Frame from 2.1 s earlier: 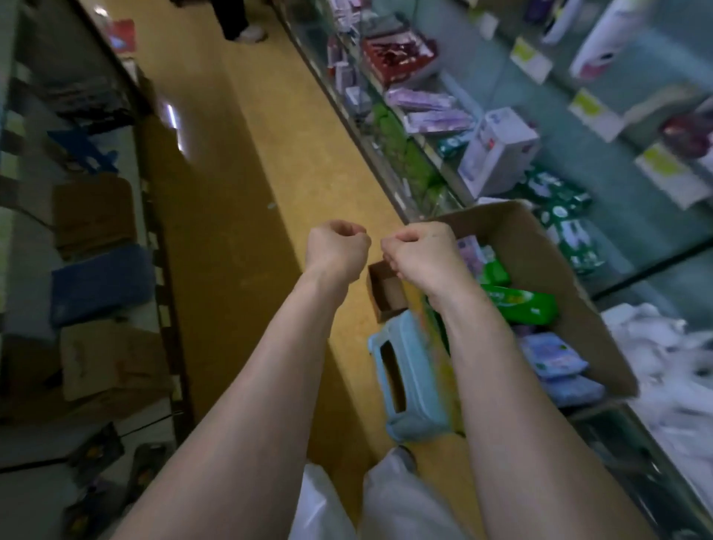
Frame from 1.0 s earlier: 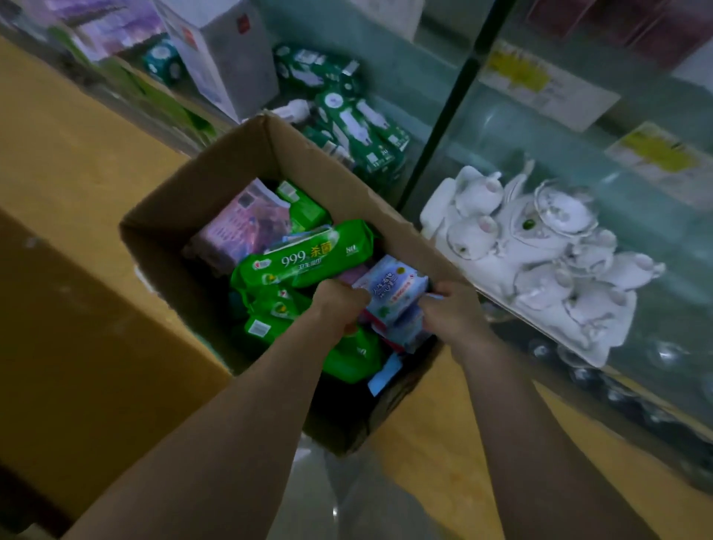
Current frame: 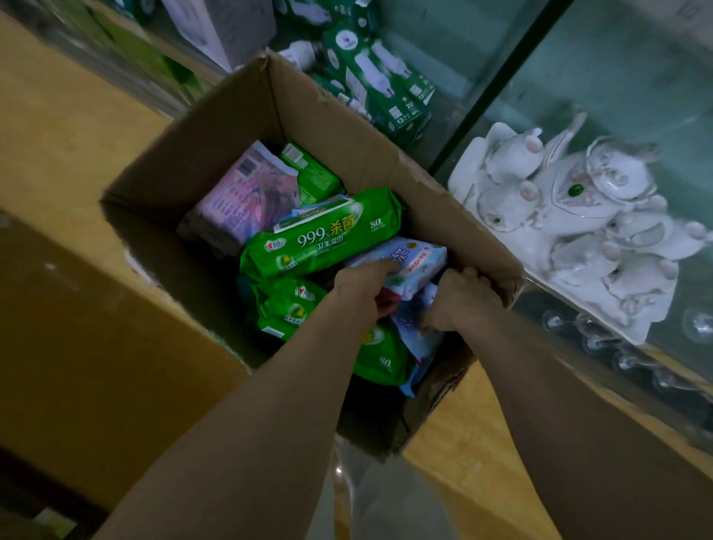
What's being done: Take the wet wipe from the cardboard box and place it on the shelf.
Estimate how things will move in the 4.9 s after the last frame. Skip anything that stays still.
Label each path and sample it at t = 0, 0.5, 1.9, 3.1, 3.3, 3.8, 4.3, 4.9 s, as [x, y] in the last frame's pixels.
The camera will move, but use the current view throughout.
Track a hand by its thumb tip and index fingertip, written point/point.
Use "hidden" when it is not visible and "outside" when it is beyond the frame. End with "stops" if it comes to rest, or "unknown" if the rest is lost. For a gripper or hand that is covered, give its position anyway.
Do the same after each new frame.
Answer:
light blue wet wipe pack: [399, 265] [319, 275] hidden hidden hidden hidden hidden hidden
light blue wet wipe pack: [419, 323] [436, 250] hidden hidden hidden hidden hidden hidden
left hand: [406, 267]/[382, 276] [300, 273]/[315, 258] unknown
right hand: [420, 311]/[445, 281] [451, 233]/[451, 242] unknown

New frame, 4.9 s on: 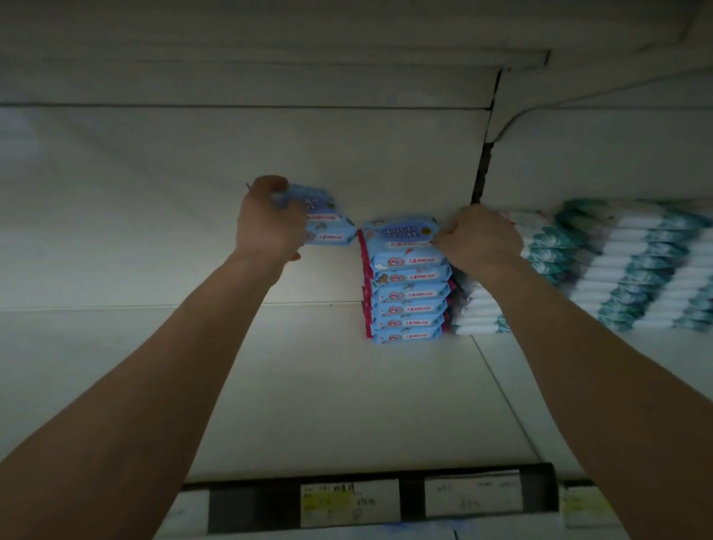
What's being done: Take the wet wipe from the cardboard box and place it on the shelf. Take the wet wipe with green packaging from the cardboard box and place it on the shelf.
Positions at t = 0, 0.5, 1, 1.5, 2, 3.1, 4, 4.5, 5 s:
light blue wet wipe pack: [310, 215] [394, 211] [406, 226] [416, 225] [420, 226] stops
light blue wet wipe pack: [403, 243] [415, 256] stops
left hand: [294, 196]/[288, 176] [379, 199]/[378, 203] [408, 211]/[368, 195] [407, 256]/[403, 220] [421, 242]/[411, 211] [408, 287]/[388, 254] outside unknown
right hand: [448, 230]/[454, 237] [422, 211]/[422, 200] [440, 218]/[426, 209] [434, 239]/[434, 219] [436, 238]/[439, 220] [439, 298]/[431, 281] outside unknown

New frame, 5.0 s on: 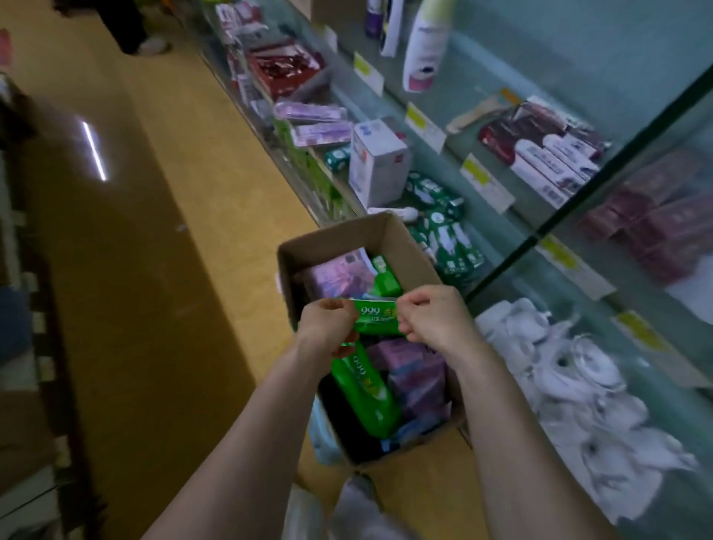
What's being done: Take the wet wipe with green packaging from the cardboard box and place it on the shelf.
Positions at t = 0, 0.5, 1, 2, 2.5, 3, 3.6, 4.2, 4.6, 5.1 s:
green 999 wet wipe pack: [375, 315] [380, 312] [381, 319] [267, 286] outside hidden hidden hidden hidden hidden
left hand: [356, 307]/[358, 310] [345, 295]/[334, 302] [362, 301]/[357, 314] [202, 291]/[206, 296] outside unknown
right hand: [394, 305]/[387, 314] [404, 300]/[420, 319] [403, 306]/[415, 320] [313, 264]/[330, 257] outside unknown

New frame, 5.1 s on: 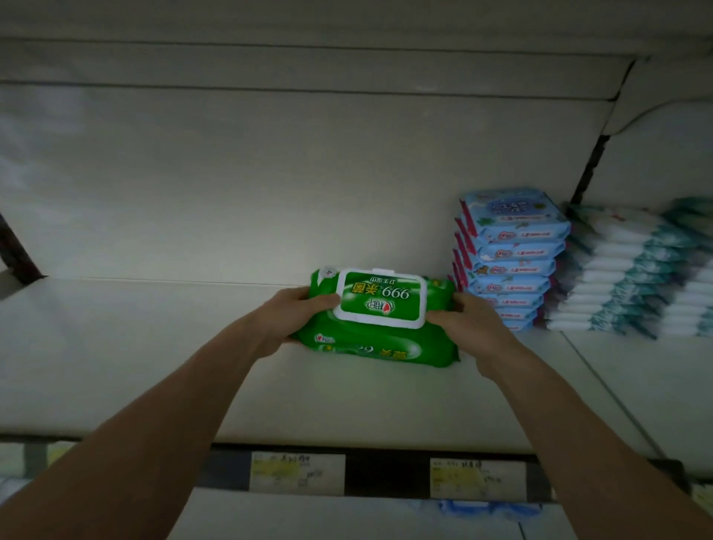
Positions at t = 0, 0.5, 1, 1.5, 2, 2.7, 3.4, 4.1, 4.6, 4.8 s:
green 999 wet wipe pack: [379, 315] [361, 287] [366, 278] [363, 304] [386, 285] [389, 280] [381, 276] stops
left hand: [337, 301]/[335, 301] [379, 247]/[364, 181] [367, 320]/[367, 275] [334, 326]/[338, 256] [356, 298]/[358, 238] [355, 291]/[351, 241] [511, 216]/[504, 219] [487, 230]/[491, 247] [460, 288]/[462, 300] [430, 315]/[431, 319]
right hand: [420, 313]/[423, 300] [366, 304]/[388, 252] [380, 252]/[402, 216] [400, 311]/[399, 263] [443, 272]/[434, 261] [440, 264]/[433, 259] [467, 261]/[454, 246] [472, 269]/[462, 267] [470, 314]/[466, 322] [455, 340]/[458, 341]

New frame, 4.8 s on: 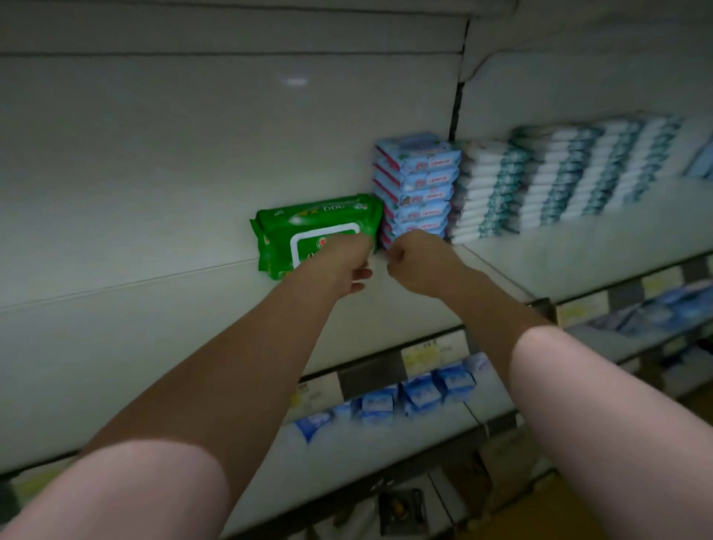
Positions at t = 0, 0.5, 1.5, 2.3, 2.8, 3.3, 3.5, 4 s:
left hand: [370, 245]/[372, 249] [408, 288]/[412, 288] unknown
right hand: [394, 260]/[396, 262] [414, 308]/[417, 294] unknown

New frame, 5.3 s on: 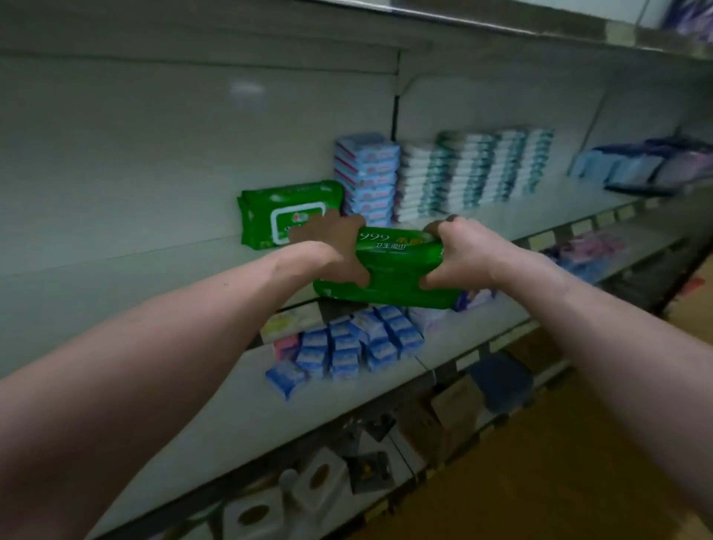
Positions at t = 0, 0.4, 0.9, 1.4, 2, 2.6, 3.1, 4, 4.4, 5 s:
green 999 wet wipe pack: [392, 267] [324, 242] [318, 258] [320, 276] [312, 264] [294, 212] [293, 245] [298, 242] [297, 240] [290, 237]
left hand: [370, 286]/[362, 231] [321, 258]/[294, 211] [318, 226]/[309, 234] [303, 237]/[287, 256] [307, 228]/[291, 226] [313, 216]/[286, 212] [308, 233]/[287, 200] [300, 251]/[282, 197] [294, 250]/[277, 191] [291, 248]/[277, 187]
right hand: [417, 284]/[426, 247] [355, 247]/[351, 210] [343, 233]/[333, 223] [347, 233]/[353, 237] [309, 264]/[287, 221] [304, 179]/[297, 180] [339, 242]/[343, 223] [365, 197]/[362, 199] [332, 229]/[313, 190] [317, 243]/[295, 188]

